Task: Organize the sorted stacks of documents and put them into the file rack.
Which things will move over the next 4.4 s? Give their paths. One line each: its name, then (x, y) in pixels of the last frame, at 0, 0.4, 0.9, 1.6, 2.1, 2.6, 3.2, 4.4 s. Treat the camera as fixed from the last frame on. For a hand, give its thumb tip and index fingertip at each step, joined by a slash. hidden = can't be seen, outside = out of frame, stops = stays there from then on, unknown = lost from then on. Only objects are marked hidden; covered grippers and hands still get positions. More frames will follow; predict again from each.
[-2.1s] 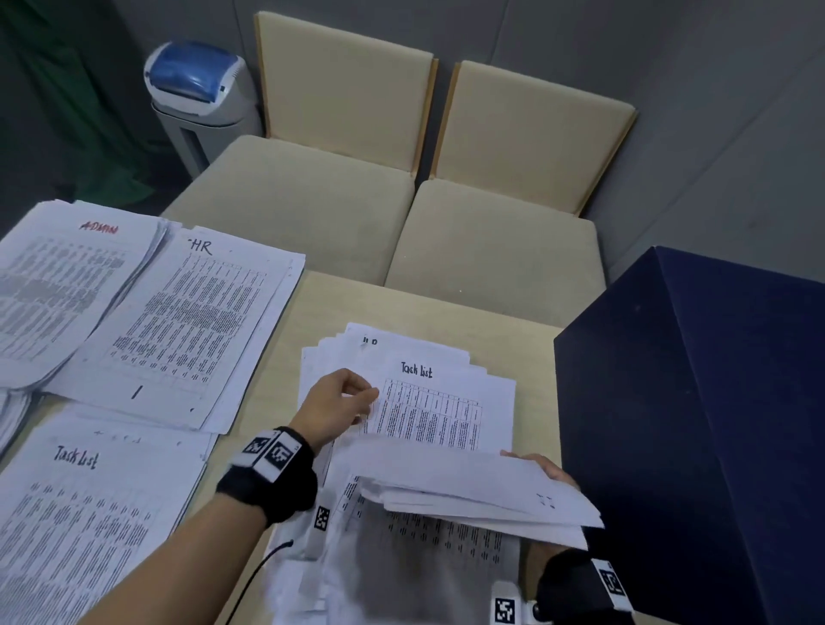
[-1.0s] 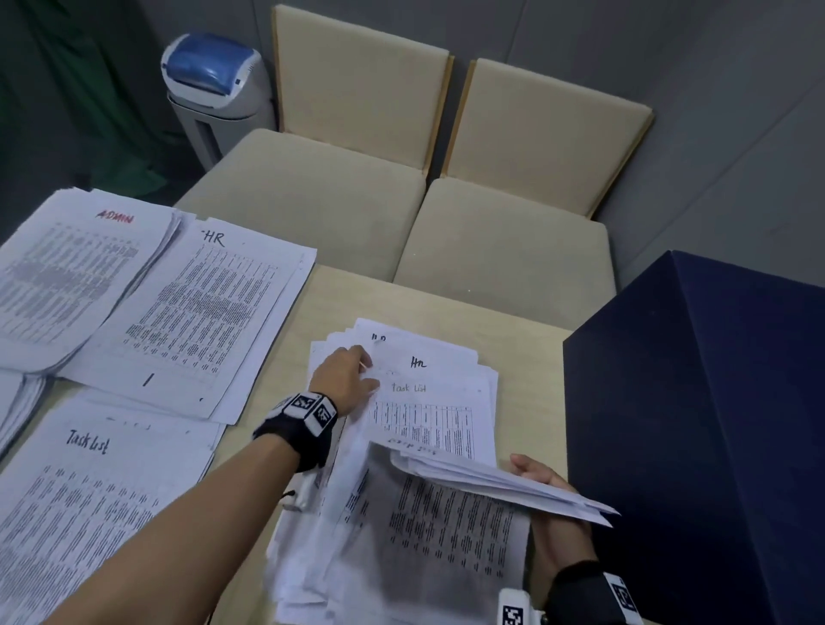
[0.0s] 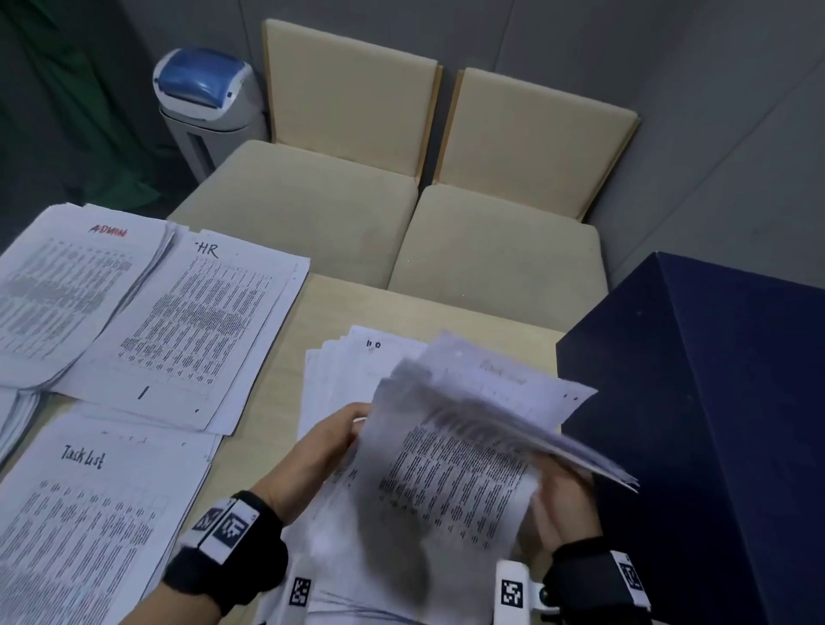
Task List papers with black heading: (445, 470) (514, 354) (440, 389) (448, 360) (390, 379) (90, 577) (65, 545) (65, 545)
bundle of HR papers: (393, 506) (393, 506) (393, 506) (393, 506) (393, 506) (393, 506) (393, 506) (446, 476)
left hand: (366, 410)/(391, 415) (411, 380)/(399, 360) (382, 369)/(358, 331) (386, 411)/(380, 414) (214, 470)/(231, 469) outside outside (368, 442)/(337, 429)
right hand: (528, 475)/(516, 458) (527, 418)/(566, 373) (490, 420)/(512, 384) (453, 410)/(460, 419) (393, 423)/(408, 398) (351, 517)/(358, 516) (364, 517)/(368, 521) (507, 494)/(507, 490)

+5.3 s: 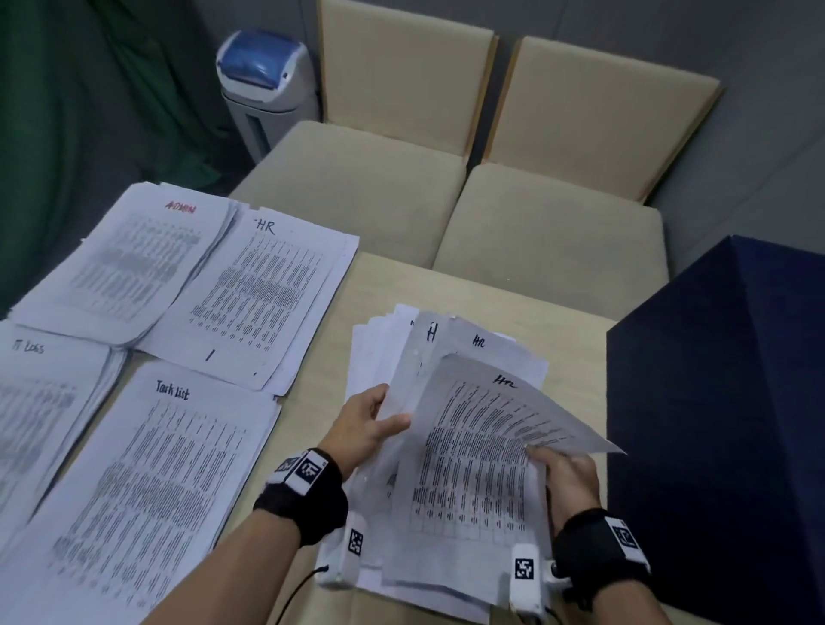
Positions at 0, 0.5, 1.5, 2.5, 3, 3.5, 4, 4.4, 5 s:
bundle of HR papers: (470, 466) (450, 452) (448, 457) (450, 446) (437, 430) (445, 437) (449, 454) (452, 449) (450, 434)
left hand: (419, 417)/(408, 407) (403, 408)/(371, 369) (388, 357)/(398, 363) (408, 362)/(400, 345) (417, 387)/(417, 372) (403, 319)/(419, 372) (405, 329)/(400, 309) (419, 329)/(397, 334) (400, 367)/(407, 368)
right hand: (526, 448)/(531, 440) (517, 447)/(528, 440) (530, 444)/(535, 416) (517, 446)/(512, 430) (504, 432)/(510, 428) (513, 416)/(525, 402) (524, 439)/(523, 434) (530, 425)/(519, 415) (547, 430)/(538, 430)

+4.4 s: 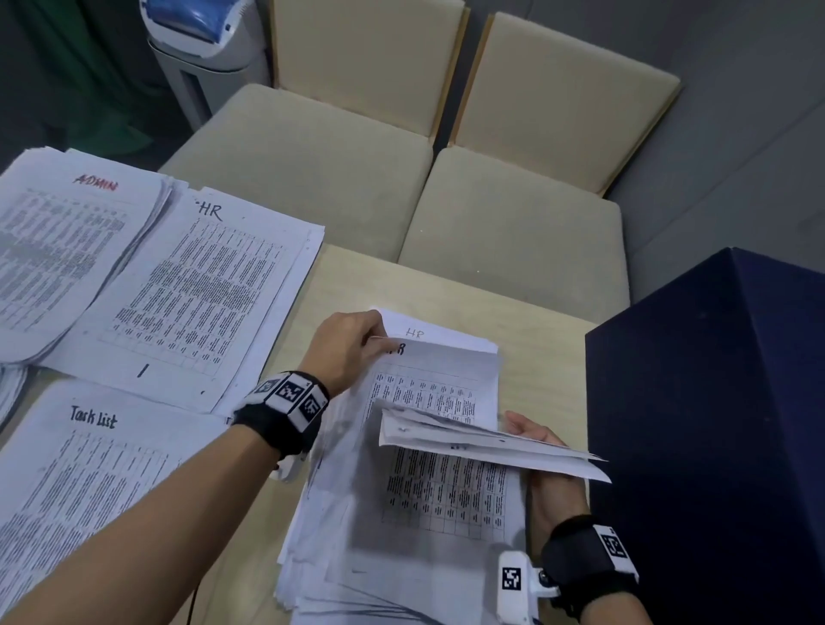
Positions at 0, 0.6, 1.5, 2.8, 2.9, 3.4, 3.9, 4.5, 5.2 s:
left hand: (400, 340)/(375, 346) (381, 385)/(389, 388) (406, 363)/(401, 395) (369, 328)/(353, 307) (378, 326)/(362, 301) (392, 319)/(371, 329) (415, 360)/(379, 388) (376, 327)/(366, 307) (386, 360)/(377, 368)
right hand: (519, 441)/(507, 430) (532, 441)/(523, 443) (507, 434)/(496, 426) (521, 450)/(512, 437) (516, 452)/(509, 459) (516, 456)/(520, 467) (519, 436)/(502, 423) (509, 446)/(499, 448) (519, 446)/(514, 425)

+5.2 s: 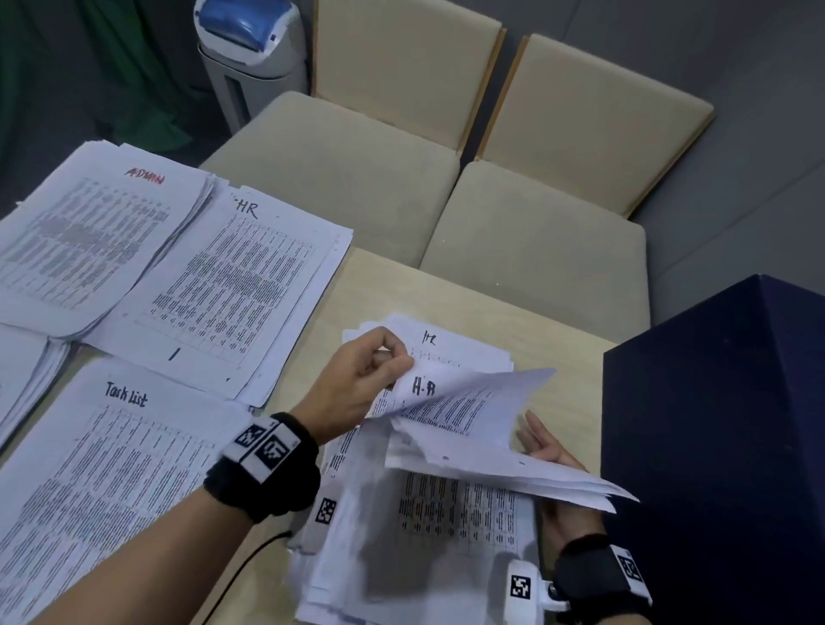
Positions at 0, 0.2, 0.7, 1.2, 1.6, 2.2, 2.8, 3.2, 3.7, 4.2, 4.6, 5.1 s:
bundle of HR papers: (458, 479) (455, 483) (454, 483) (457, 486) (458, 500) (480, 431) (505, 457) (478, 411) (486, 409) (428, 352) (238, 264) (248, 283)
left hand: (409, 361)/(399, 368) (421, 366)/(401, 388) (401, 320)/(396, 302) (417, 324)/(408, 326) (410, 411)/(391, 414) (423, 433)/(418, 416) (417, 424)/(418, 409) (440, 429)/(429, 396) (439, 415)/(414, 376) (326, 407)/(329, 406) (148, 285)/(140, 298) (219, 304)/(199, 277)
right hand: (531, 458)/(528, 437) (522, 450)/(513, 430) (521, 458)/(520, 461) (524, 457)/(522, 465) (517, 468)/(525, 471) (546, 445)/(546, 430) (529, 477)/(552, 463) (517, 471)/(552, 448) (509, 467)/(541, 436) (503, 407)/(518, 388) (455, 466)/(492, 460) (473, 459)/(498, 460)

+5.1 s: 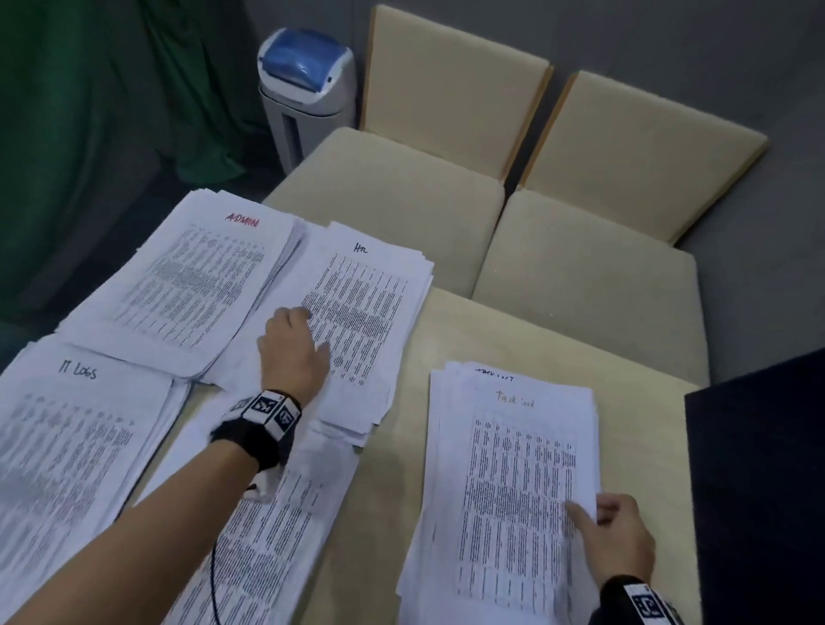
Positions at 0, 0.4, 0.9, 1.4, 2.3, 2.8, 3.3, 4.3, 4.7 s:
Task List papers with orange heading: (513, 503) (556, 515) (538, 533) (535, 541) (551, 529) (554, 529) (547, 528) (563, 569) (562, 512)
left hand: (323, 348)/(305, 321) (475, 437)/(458, 422) (450, 436)/(438, 425) (472, 446)/(436, 424) (495, 440)/(478, 464) (473, 445)/(455, 448) (495, 434)/(489, 436) (463, 436)/(440, 411) (492, 433)/(449, 418)
right hand: (567, 506)/(594, 508) (630, 525)/(619, 526) (610, 516)/(632, 541) (612, 528)/(606, 519) (614, 503)/(628, 503) (621, 519)/(609, 508) (619, 503)/(639, 481) (664, 535)/(643, 539) (649, 518)/(652, 517)

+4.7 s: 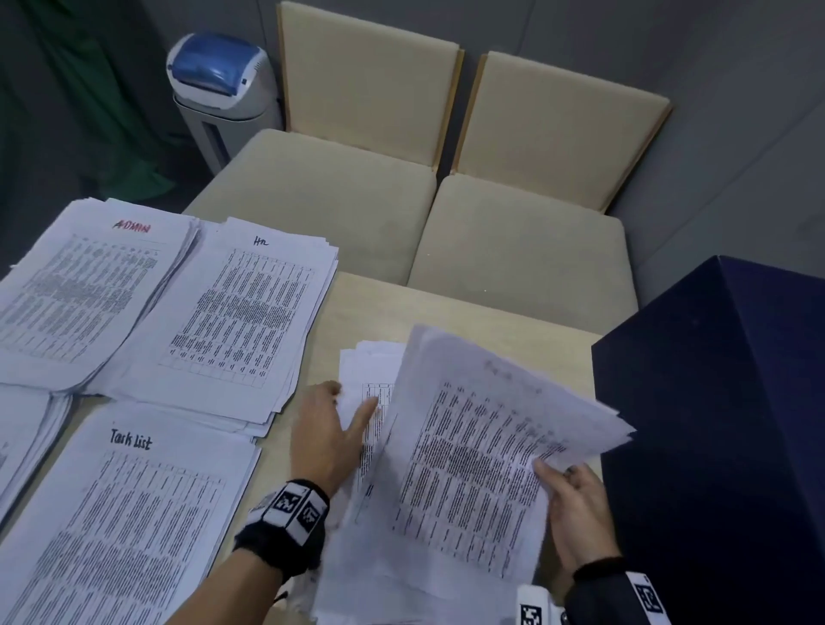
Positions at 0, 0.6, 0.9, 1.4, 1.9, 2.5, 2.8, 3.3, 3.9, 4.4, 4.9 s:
Task List papers with orange heading: (467, 470) (476, 406) (434, 387) (133, 572) (107, 565) stops
bundle of IT Logs papers: (374, 406) (374, 406) (374, 406) (374, 406) (374, 406) (416, 472) (435, 485) (432, 499) (446, 488) stops
left hand: (382, 401)/(347, 395) (404, 438)/(377, 409) (298, 426)/(299, 415) outside (215, 497)/(202, 476) (351, 428)/(336, 429) (350, 430)/(334, 448) (376, 462)/(398, 459) (373, 427)/(350, 447) (370, 427)/(348, 449) (348, 438)/(349, 421)
right hand: (527, 459)/(536, 459) (481, 465)/(483, 468) (432, 465)/(437, 482) (422, 509)/(428, 507) (445, 508)/(472, 494) (478, 444)/(491, 457) (532, 479)/(519, 472) (516, 459)/(514, 461) (518, 485)/(513, 469) (518, 479)/(515, 469) (520, 486)/(521, 478)

